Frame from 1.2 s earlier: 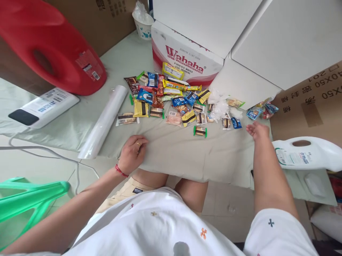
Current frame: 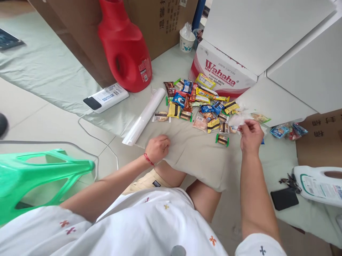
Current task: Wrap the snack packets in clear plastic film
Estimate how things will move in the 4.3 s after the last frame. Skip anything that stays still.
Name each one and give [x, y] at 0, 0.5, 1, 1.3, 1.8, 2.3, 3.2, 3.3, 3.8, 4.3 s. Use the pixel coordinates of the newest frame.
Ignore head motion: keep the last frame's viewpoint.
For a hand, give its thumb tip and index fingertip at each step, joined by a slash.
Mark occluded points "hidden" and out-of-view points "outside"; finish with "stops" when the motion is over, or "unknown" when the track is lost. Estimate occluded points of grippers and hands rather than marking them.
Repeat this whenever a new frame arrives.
piece of clear plastic film: [238, 120] [220, 166] [218, 170] [207, 166] [201, 175] [196, 173] [202, 172] [197, 169] [207, 154] [204, 160]
left hand: [165, 145]/[168, 148] [217, 173]/[216, 174] [207, 167]/[196, 166] [213, 176]/[204, 175] [190, 172]/[186, 169] [196, 158]/[190, 163] [187, 145]/[185, 154] [188, 145]/[186, 154] [184, 127]/[186, 136] [168, 155]/[167, 146]
right hand: [242, 121]/[245, 121] [230, 174]/[226, 165] [221, 184]/[223, 183] [206, 185]/[208, 179] [214, 183]/[214, 182] [216, 180]/[211, 179] [229, 180]/[229, 175] [214, 175]/[215, 167] [233, 176]/[228, 173] [236, 175]/[230, 173]

